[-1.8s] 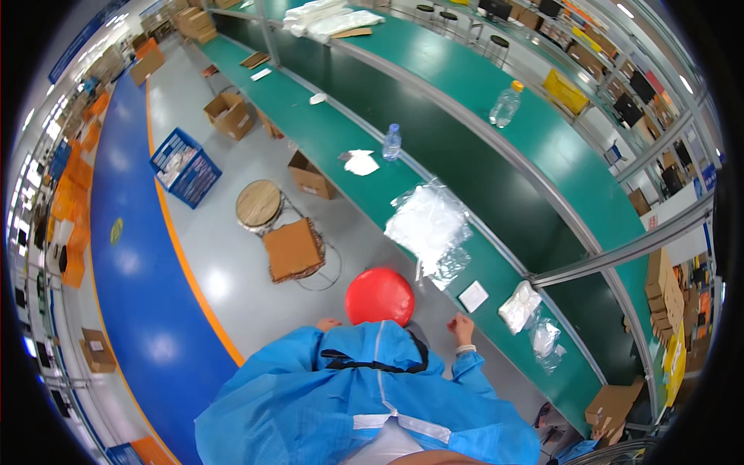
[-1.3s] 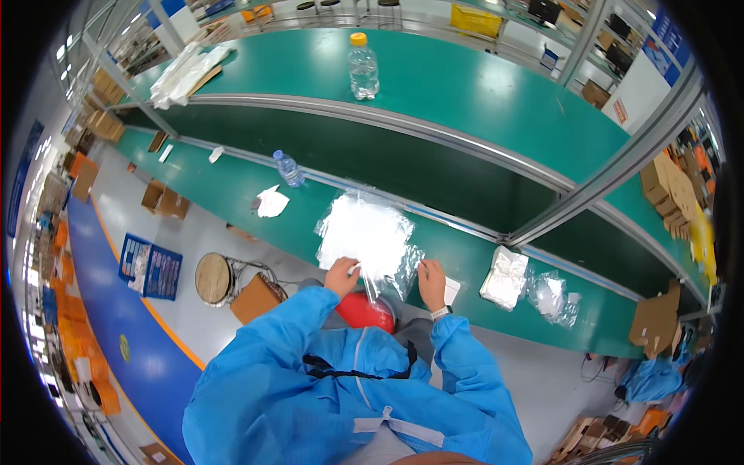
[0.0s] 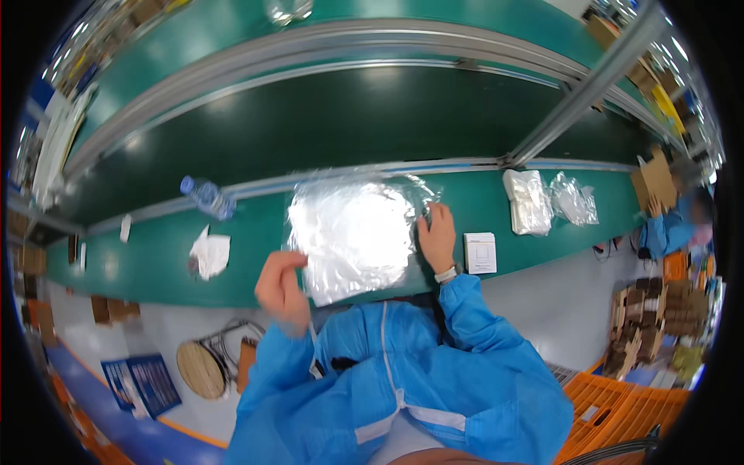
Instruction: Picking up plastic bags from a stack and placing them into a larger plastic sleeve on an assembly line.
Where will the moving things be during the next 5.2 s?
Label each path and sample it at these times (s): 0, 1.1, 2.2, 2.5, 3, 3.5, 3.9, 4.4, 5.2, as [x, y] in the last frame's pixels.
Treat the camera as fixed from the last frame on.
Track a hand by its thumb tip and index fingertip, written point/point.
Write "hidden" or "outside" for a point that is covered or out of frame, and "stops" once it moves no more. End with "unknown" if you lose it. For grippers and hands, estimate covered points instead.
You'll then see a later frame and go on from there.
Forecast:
crinkled clear plastic bags: [403, 221] [405, 198] stops
left hand: [285, 266]/[296, 259] [454, 277]/[468, 247] [365, 181]/[370, 188] [368, 181]/[370, 193] [381, 200]/[371, 199] [376, 189]/[374, 194] [374, 187]/[374, 193] stops
right hand: [422, 219]/[429, 205] [402, 221]/[406, 213] [357, 181]/[361, 188] [359, 178]/[366, 189] [360, 184]/[369, 191] [356, 184]/[364, 192] [357, 182]/[364, 191] [359, 180]/[364, 190] [353, 181]/[358, 188]

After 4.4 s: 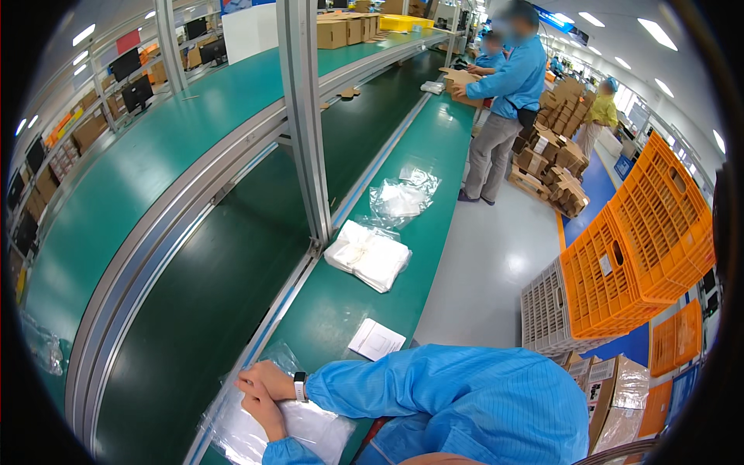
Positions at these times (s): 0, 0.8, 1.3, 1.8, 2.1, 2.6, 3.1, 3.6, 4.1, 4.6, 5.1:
left hand: [251, 379]/[257, 376] [247, 381]/[257, 377] [249, 379]/[259, 379] [254, 381]/[261, 379] [253, 383]/[259, 380] [254, 384]/[261, 380] [255, 383]/[266, 383] [260, 382]/[266, 385] [271, 375]/[275, 386] [264, 379]/[275, 400] [266, 418]/[265, 439]

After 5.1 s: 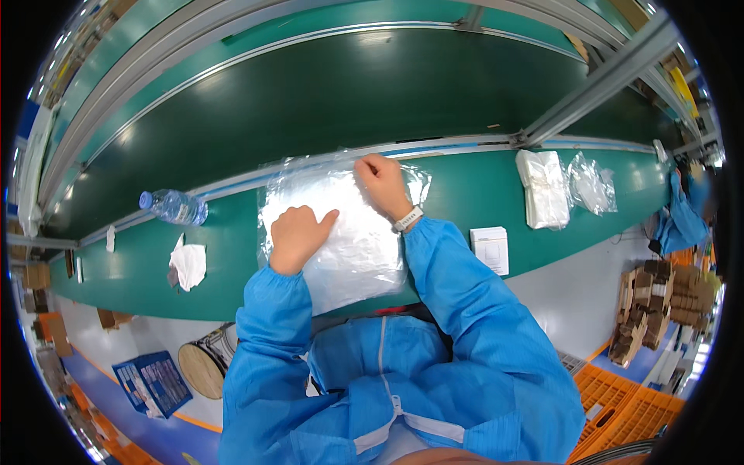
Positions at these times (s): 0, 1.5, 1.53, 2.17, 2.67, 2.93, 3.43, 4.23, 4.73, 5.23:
left hand: [338, 213]/[311, 228] [372, 180]/[377, 175] [372, 180]/[377, 174] [371, 179]/[379, 174] [367, 182]/[374, 178] [359, 177]/[365, 176] [358, 172]/[363, 175] [361, 172]/[367, 175] [363, 173]/[368, 176] [367, 182]/[371, 180]
right hand: [358, 163]/[360, 165] [359, 170]/[352, 169] [359, 170]/[352, 169] [358, 169]/[352, 170] [355, 171]/[350, 170] [344, 168]/[340, 167] [343, 167]/[341, 169] [344, 168]/[342, 170] [345, 167]/[343, 169] [352, 171]/[348, 171]

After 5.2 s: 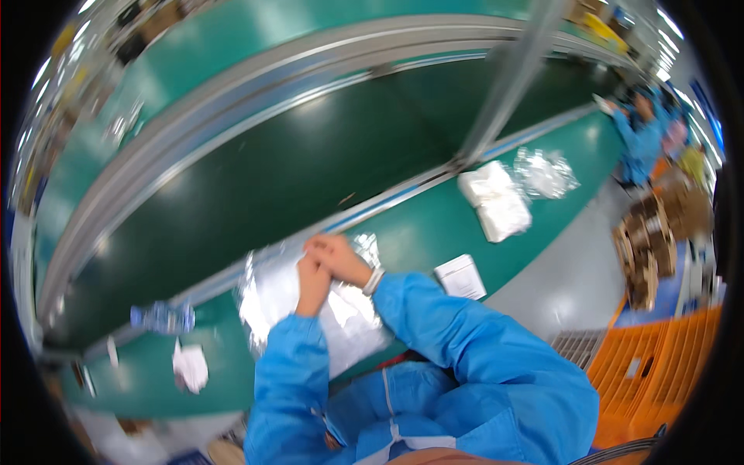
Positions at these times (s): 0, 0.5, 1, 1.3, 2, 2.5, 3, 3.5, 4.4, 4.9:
crinkled clear plastic bags: [355, 262] [355, 262] [359, 265] [370, 269] [387, 248] [383, 250] [373, 244] [393, 246] [394, 250] [386, 266]
left hand: [327, 255]/[330, 251] [332, 249]/[335, 247] [334, 302]/[321, 284] [362, 302]/[342, 280] [317, 324]/[296, 307] [325, 331]/[308, 312] [334, 350]/[322, 334] [321, 323]/[302, 301] [309, 326]/[285, 304] [278, 328]/[274, 310]
right hand: [309, 250]/[306, 250] [313, 244]/[309, 249] [319, 230]/[317, 235] [364, 291]/[362, 265] [370, 272]/[376, 240] [362, 269]/[374, 240] [359, 267]/[366, 236] [367, 254]/[375, 223] [383, 255]/[391, 227] [358, 335]/[352, 313]

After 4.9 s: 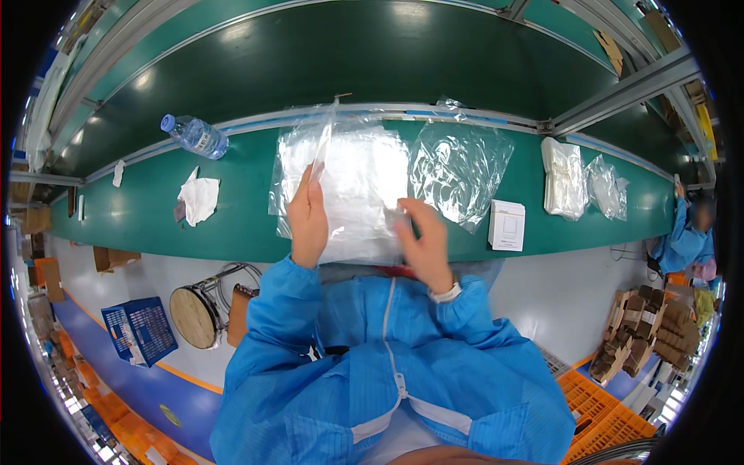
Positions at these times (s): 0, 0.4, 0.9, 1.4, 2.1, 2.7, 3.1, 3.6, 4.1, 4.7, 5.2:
clear plastic bag: [358, 188] [364, 183] [369, 192] [383, 199] [447, 226] [452, 218] [452, 197] [452, 213] [463, 174] stops
left hand: [320, 182]/[322, 164] [368, 212]/[356, 177] [381, 251]/[383, 241] [375, 242]/[380, 236] [441, 299]/[460, 290] [449, 320]/[463, 314] [430, 265]/[442, 251] [439, 288]/[456, 281] [490, 189]/[496, 171] [465, 173]/[474, 148] [350, 281]/[351, 259]
right hand: [397, 224]/[403, 200] [384, 233]/[377, 232] [400, 237]/[403, 244] [429, 241]/[440, 248] [447, 247]/[441, 215] [489, 208]/[460, 174] [459, 221]/[441, 191] [427, 255]/[436, 223] [434, 193]/[456, 161] [417, 257]/[443, 228] [424, 253]/[444, 224]

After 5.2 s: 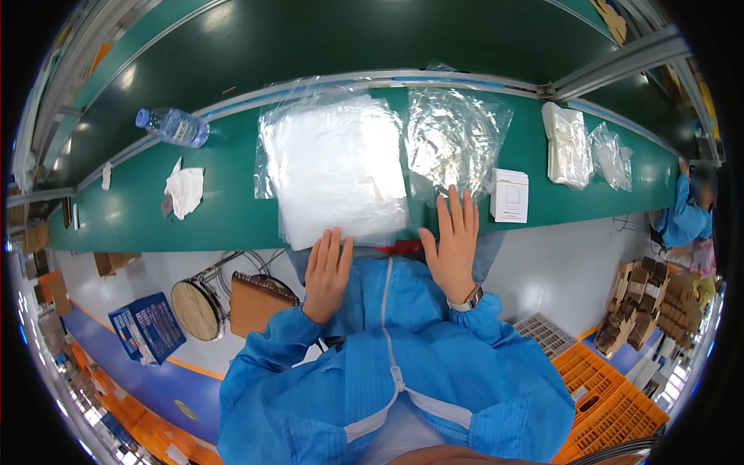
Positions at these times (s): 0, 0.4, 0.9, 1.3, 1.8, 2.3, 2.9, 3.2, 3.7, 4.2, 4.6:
clear plastic bag: [341, 174] [341, 180] [351, 176] [355, 177] [357, 182] [355, 189] [357, 189] [370, 192] [451, 154] [454, 138] [454, 138]
left hand: [345, 262]/[344, 239] [324, 254]/[326, 239] [372, 247]/[356, 243] [366, 250]/[348, 249] [369, 237]/[374, 229] [390, 259]/[402, 249] [413, 275]/[424, 264] [345, 214]/[311, 181] [411, 74]/[424, 80] [393, 80]/[384, 69] [372, 241]/[372, 232]
right hand: [421, 229]/[440, 196] [406, 261]/[408, 241] [367, 244]/[376, 237] [389, 230]/[390, 230] [381, 269]/[378, 255] [358, 221]/[342, 193] [348, 187]/[325, 157] [342, 218]/[331, 167] [406, 225]/[433, 174] [433, 239]/[448, 226] [402, 249]/[402, 263]

